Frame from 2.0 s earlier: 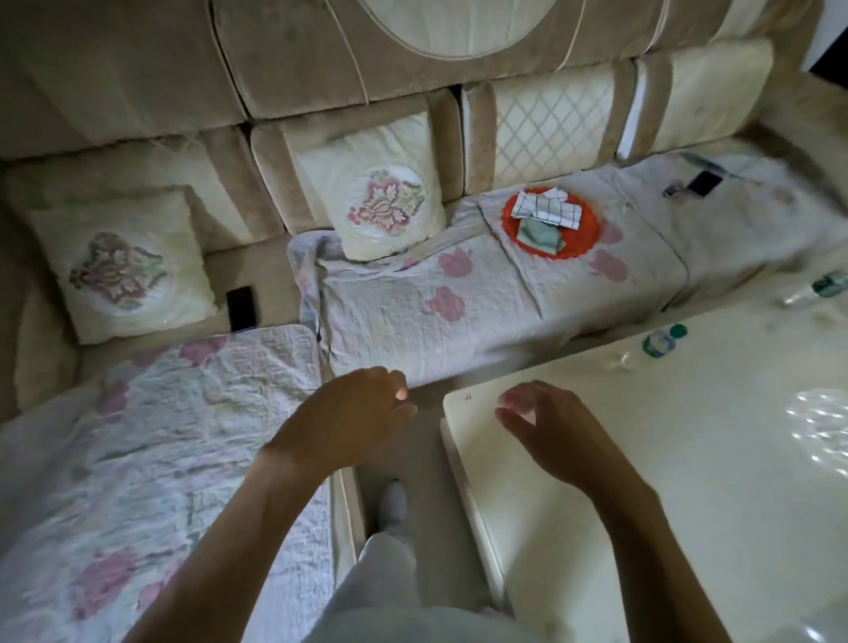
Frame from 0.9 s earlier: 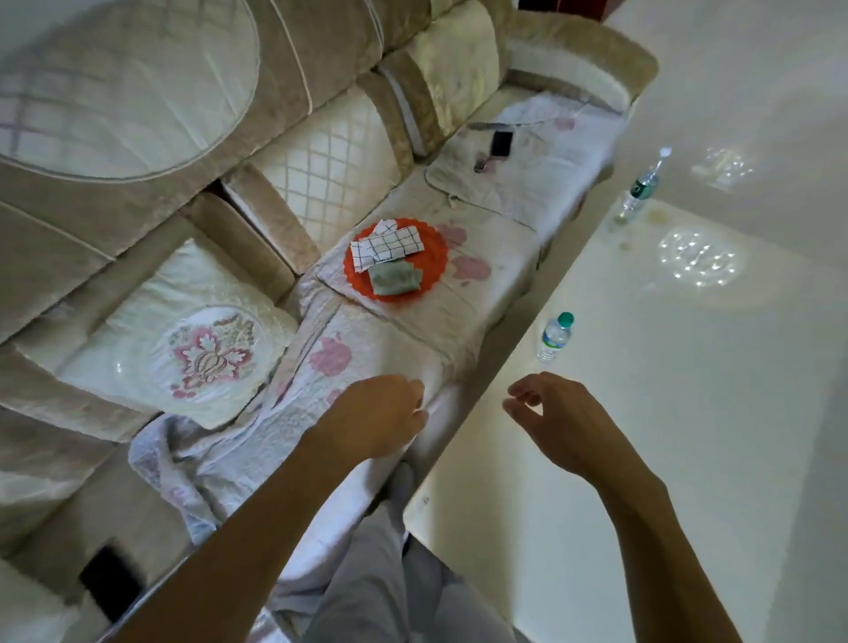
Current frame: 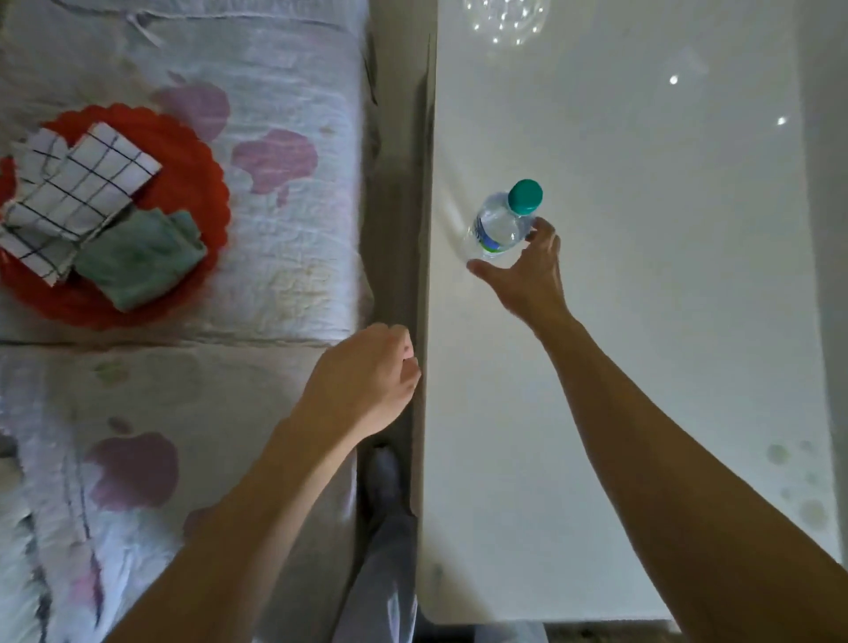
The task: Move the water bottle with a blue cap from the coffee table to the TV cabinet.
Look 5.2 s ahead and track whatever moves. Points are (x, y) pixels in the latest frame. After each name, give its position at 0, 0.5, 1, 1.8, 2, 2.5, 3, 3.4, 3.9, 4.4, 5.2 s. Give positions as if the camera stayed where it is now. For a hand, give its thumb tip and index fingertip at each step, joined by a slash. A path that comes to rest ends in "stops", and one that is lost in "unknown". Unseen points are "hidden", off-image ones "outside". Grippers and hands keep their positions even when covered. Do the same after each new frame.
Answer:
water bottle with teal cap and blue label: (501, 223) (508, 251) (822, 494) hidden hidden hidden hidden hidden hidden hidden hidden
left hand: (408, 350)/(407, 357) (407, 350)/(415, 350) (551, 440)/(544, 436) outside unknown
right hand: (469, 258)/(525, 220) (483, 260)/(531, 236) (797, 607)/outside unknown

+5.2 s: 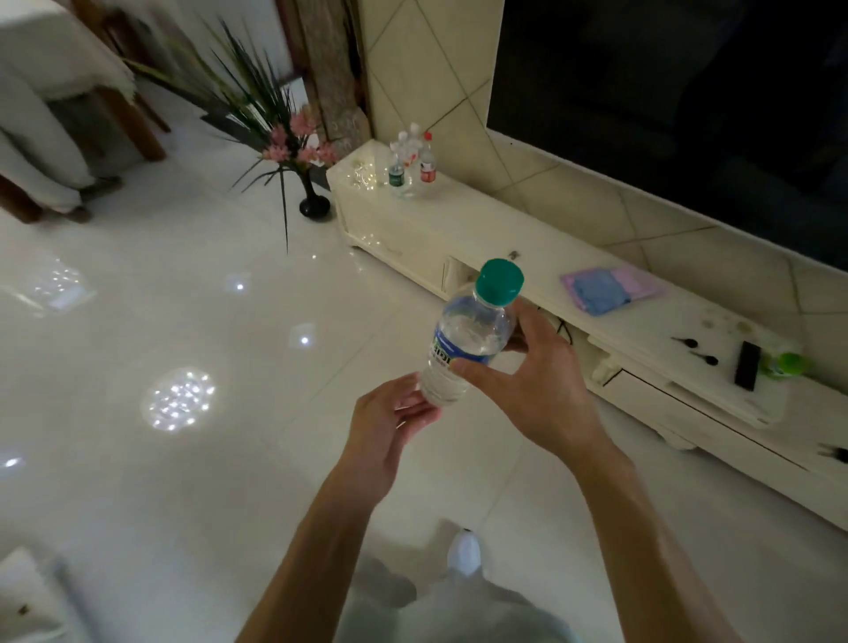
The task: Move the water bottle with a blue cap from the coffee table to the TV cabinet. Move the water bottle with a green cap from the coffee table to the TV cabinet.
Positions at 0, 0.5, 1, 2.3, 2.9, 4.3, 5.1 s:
water bottle with teal cap and blue label: (468, 335) (451, 216) (424, 110) (422, 102) (411, 134) (413, 156) (413, 156)
left hand: (417, 386)/(432, 381) (412, 266)/(428, 261) (399, 157)/(410, 155) (404, 125)/(410, 134) (403, 155)/(405, 158) (403, 137)/(407, 137) (444, 93)/(439, 100)
right hand: (451, 363)/(483, 308) (439, 227)/(460, 194) (410, 99)/(434, 85) (413, 87)/(427, 81) (405, 138)/(416, 132) (433, 136)/(436, 133) (482, 122)/(484, 129)

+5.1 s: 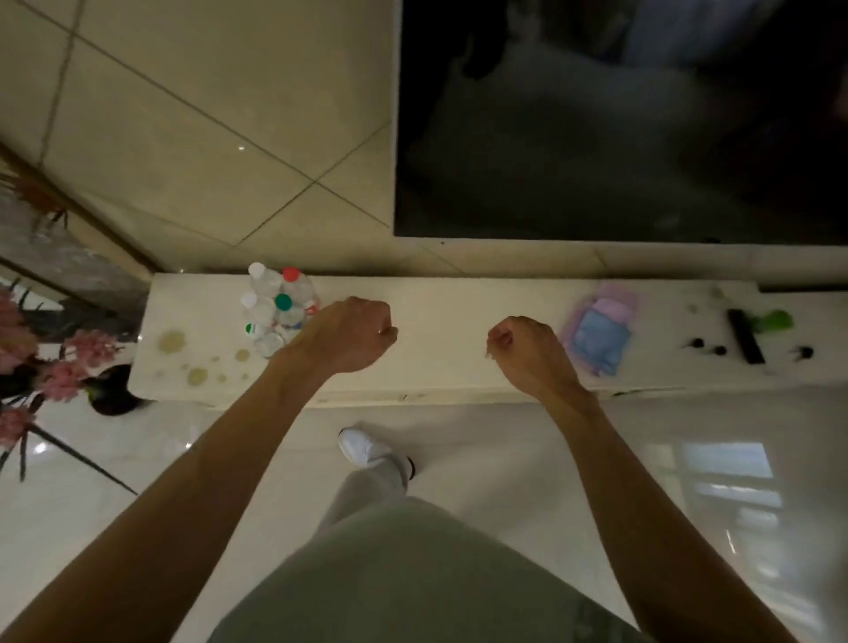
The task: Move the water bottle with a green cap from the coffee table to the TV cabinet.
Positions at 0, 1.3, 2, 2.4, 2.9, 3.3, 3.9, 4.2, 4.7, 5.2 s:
left hand: (396, 324)/(382, 329) outside outside unknown
right hand: (494, 339)/(495, 340) outside outside unknown

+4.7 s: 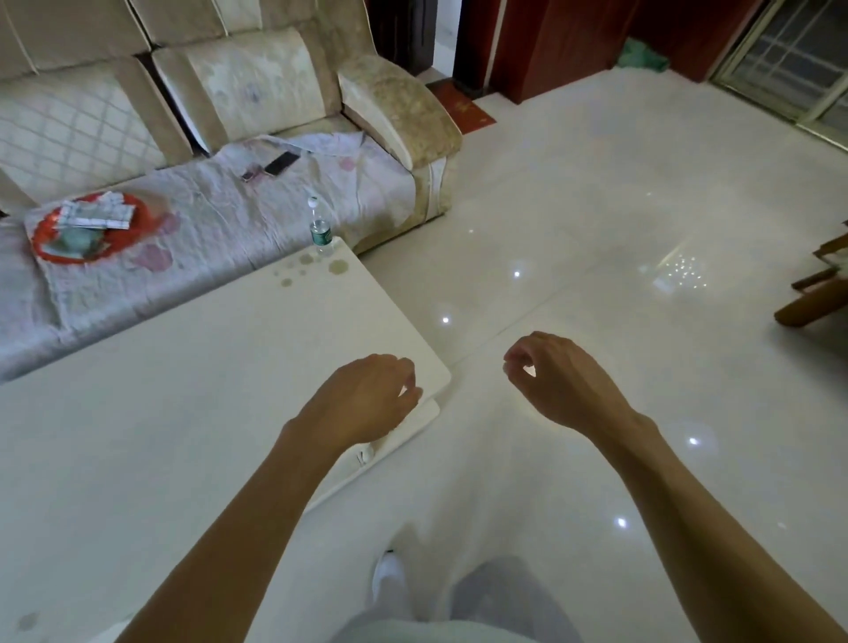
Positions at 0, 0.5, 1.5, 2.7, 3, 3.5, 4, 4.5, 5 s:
water bottle with white-green cap and green label: (319, 228) (319, 228) (319, 228) (319, 228) (319, 228) (317, 226) (278, 107) (294, 79) (387, 60)
left hand: (420, 383)/(408, 383) (516, 267)/(500, 275) (471, 128)/(466, 141) (344, 152)/(348, 160) (330, 190)/(333, 195) (313, 199)/(317, 205) (304, 167)/(304, 174) (322, 111)/(321, 115) (425, 92)/(412, 99)
right hand: (511, 359)/(511, 364) (590, 251)/(587, 257) (508, 120)/(505, 125) (348, 153)/(330, 152) (340, 207)/(316, 200) (325, 226)/(308, 220) (288, 95)/(264, 94) (323, 14)/(279, 36) outside/(378, 14)

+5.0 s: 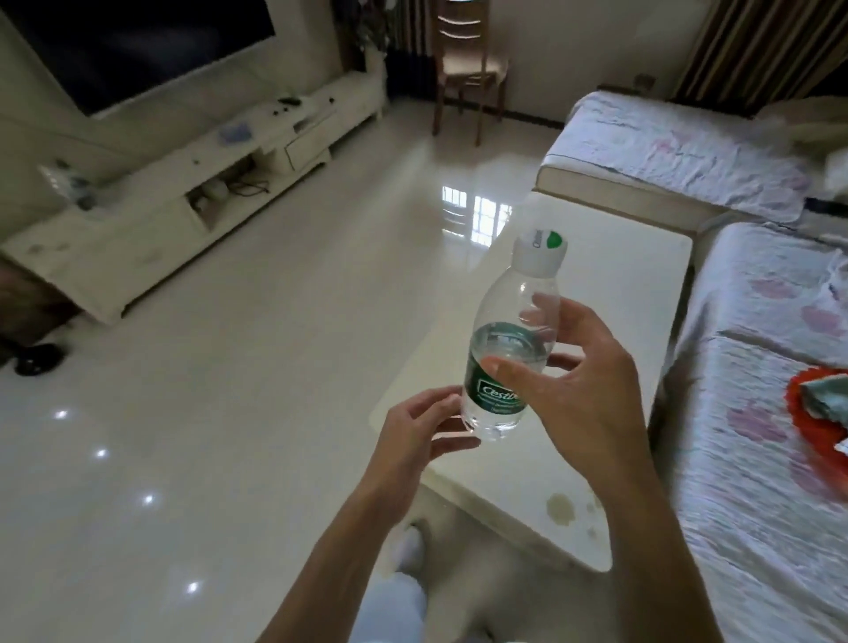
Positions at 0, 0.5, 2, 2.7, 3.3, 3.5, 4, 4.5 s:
water bottle with white-green cap and green label: (510, 342) (242, 304) (87, 115) (68, 72) (63, 38) (63, 40) (44, 61) (64, 129)
left hand: (453, 397)/(471, 394) (220, 372)/(226, 341) (97, 158)/(93, 143) (69, 106)/(72, 97) (70, 59)/(70, 57) (69, 62)/(68, 57) (47, 83)/(49, 78) (64, 143)/(65, 141)
right hand: (498, 361)/(530, 296) (183, 316)/(238, 258) (59, 107)/(67, 78) (43, 62)/(52, 45) (49, 27)/(48, 14) (51, 29)/(48, 19) (30, 52)/(27, 41) (49, 120)/(48, 116)

